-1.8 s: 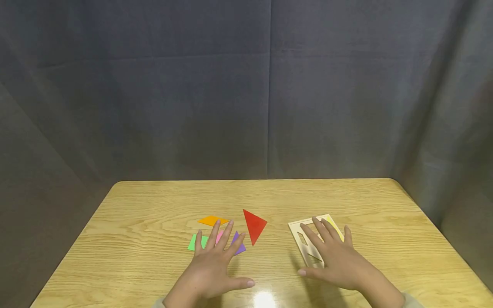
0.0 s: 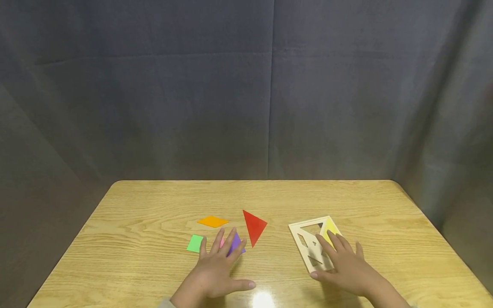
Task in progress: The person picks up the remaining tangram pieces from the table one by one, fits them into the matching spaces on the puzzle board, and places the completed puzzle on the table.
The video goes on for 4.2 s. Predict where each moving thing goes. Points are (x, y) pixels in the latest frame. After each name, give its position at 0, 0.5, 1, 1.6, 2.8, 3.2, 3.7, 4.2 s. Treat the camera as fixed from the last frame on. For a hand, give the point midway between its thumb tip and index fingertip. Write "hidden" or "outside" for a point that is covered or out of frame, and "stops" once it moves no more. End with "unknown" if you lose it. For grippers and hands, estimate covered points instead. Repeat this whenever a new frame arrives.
right hand: (311, 246) (315, 249) (320, 249) (326, 246) stops

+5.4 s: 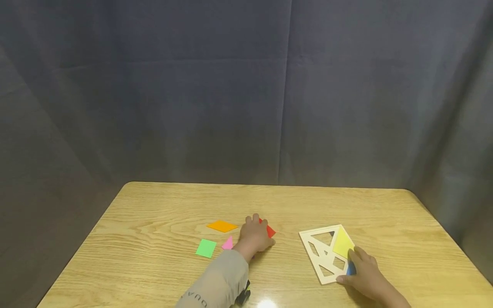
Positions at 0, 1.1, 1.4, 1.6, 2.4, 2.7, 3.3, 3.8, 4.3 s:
red triangle tangram piece: (269, 230) (268, 233) (270, 233) (271, 234) hidden hidden (271, 221) (275, 228) (278, 233)

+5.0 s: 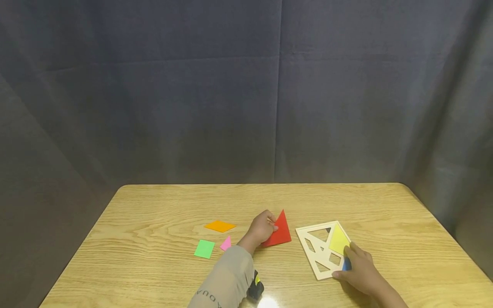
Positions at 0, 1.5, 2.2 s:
red triangle tangram piece: (280, 233) (294, 234) (300, 237)
left hand: (275, 221) (289, 222) (295, 224)

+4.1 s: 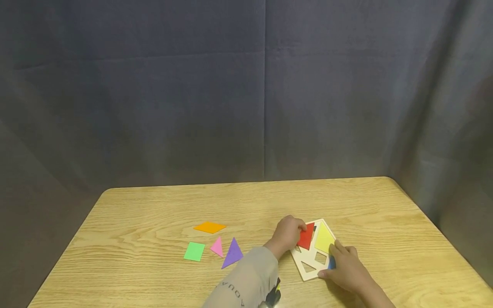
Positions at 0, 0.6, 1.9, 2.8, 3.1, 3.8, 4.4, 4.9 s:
red triangle tangram piece: (305, 236) (305, 234) (310, 234) (313, 230) stops
left hand: (300, 226) (299, 223) (309, 228) (308, 237) (309, 242) (313, 238) (312, 233) (312, 233)

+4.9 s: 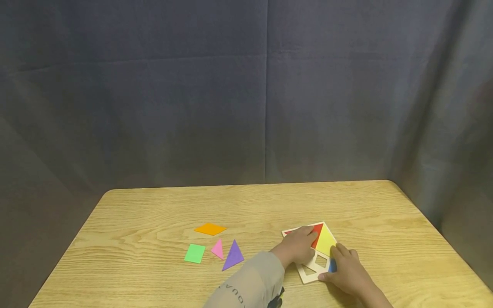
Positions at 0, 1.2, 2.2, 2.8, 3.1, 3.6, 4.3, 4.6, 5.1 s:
left hand: (313, 236) (303, 227) (280, 225) (263, 222) (256, 221) (241, 221) (229, 224) (226, 225) (219, 225)

